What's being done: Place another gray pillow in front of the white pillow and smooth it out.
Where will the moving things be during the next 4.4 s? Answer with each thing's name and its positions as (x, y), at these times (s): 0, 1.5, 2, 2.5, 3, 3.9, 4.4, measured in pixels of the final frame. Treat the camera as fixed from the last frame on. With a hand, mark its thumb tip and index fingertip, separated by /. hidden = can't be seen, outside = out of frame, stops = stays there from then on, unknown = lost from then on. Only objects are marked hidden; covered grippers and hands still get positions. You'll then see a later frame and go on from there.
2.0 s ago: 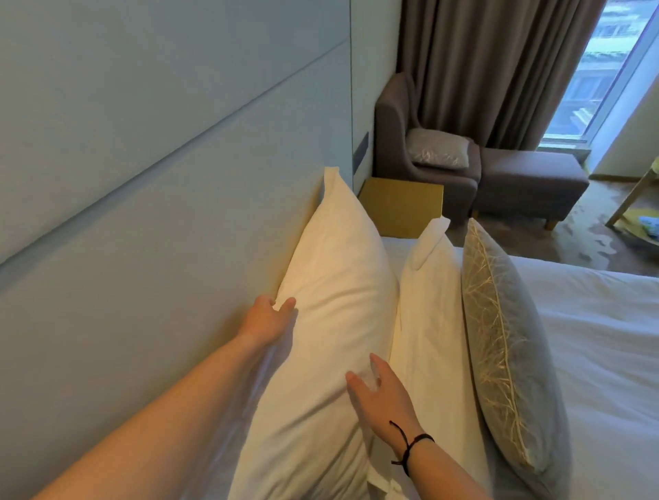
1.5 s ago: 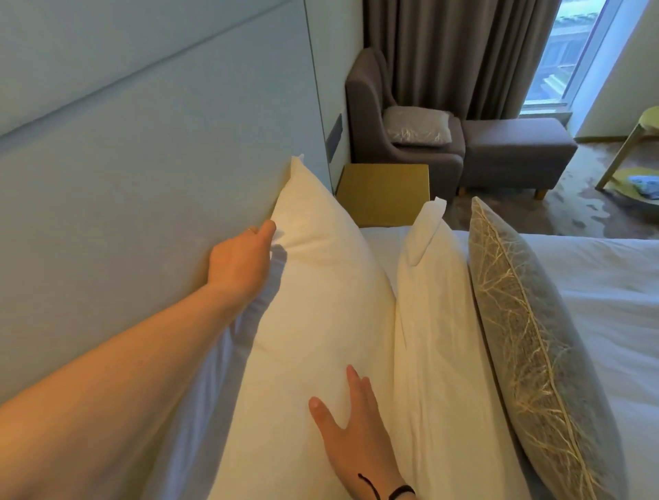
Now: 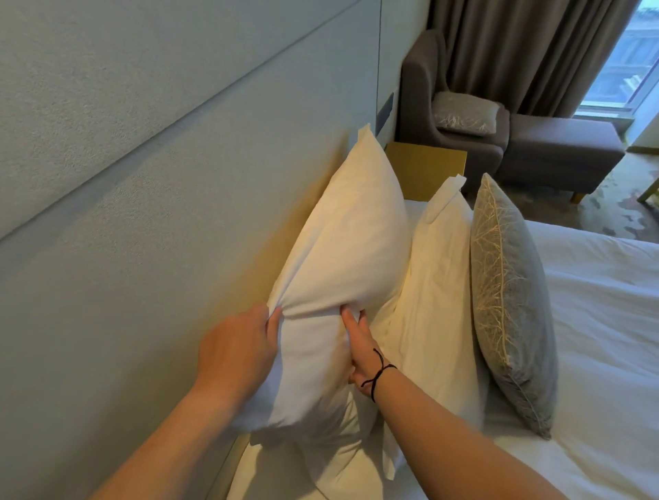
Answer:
large white pillow: (335, 278) (331, 268) (324, 287) stops
smaller white pillow: (438, 320) (438, 320) (419, 313) (424, 329) (416, 340) (420, 328) (421, 330)
left hand: (275, 308)/(257, 336) (316, 174)/(314, 168) (423, 345)/(397, 339) (425, 324)/(412, 340) (394, 354)/(382, 376) (401, 330)/(393, 317) (455, 255)/(455, 244)
right hand: (341, 301)/(360, 303) (356, 271)/(377, 273) (409, 387)/(436, 359) (452, 370)/(478, 365) (431, 373)/(463, 367) (409, 341)/(425, 306) (489, 304)/(532, 275)

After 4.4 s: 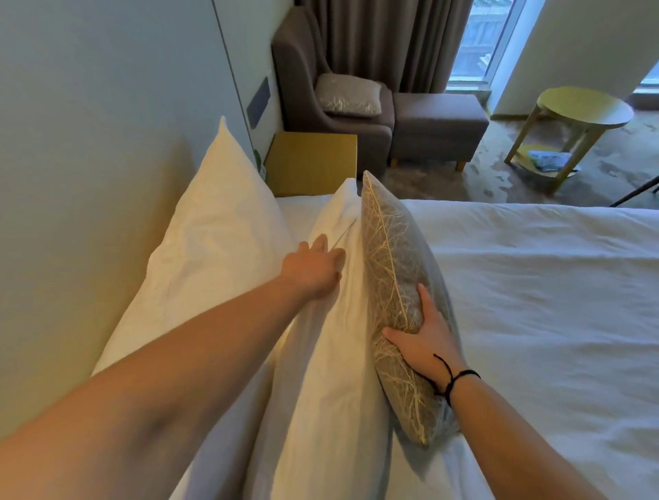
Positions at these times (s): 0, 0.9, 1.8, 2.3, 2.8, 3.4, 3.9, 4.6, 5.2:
smaller white pillow: (329, 350) (321, 312) (317, 306) (317, 322) (306, 312) (306, 312) (306, 312) (301, 376) (300, 372)
gray patterned pillow: (404, 304) (404, 310) (402, 312) (400, 314) (399, 315) (400, 325) (375, 305) (380, 305) (377, 313)
left hand: (339, 270)/(339, 254) (292, 171)/(291, 170) (300, 155)/(297, 147) (333, 223)/(320, 202) (413, 353)/(376, 285) (355, 366)/(346, 314) (328, 379)/(317, 332) outside outside
right hand: (381, 327)/(420, 280) (376, 329)/(415, 281) (373, 340)/(415, 293) (370, 338)/(411, 294) (422, 309)/(438, 296) (395, 326)/(411, 310) (372, 311)/(379, 310) (328, 404)/(350, 350) (339, 459)/(365, 376)

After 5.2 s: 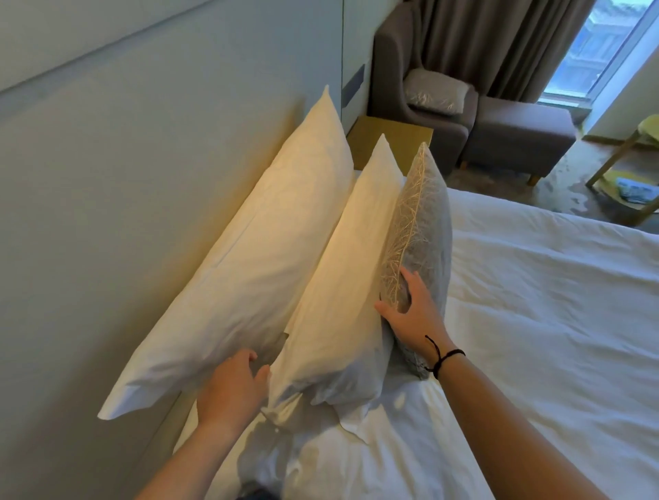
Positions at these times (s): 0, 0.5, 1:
gray patterned pillow: (417, 253) (431, 259) (425, 259)
left hand: (266, 362)/(256, 362) (309, 365)/(303, 347) (294, 371)/(296, 358)
right hand: (375, 300)/(402, 265) (372, 336)/(404, 298) (390, 348)/(412, 311)

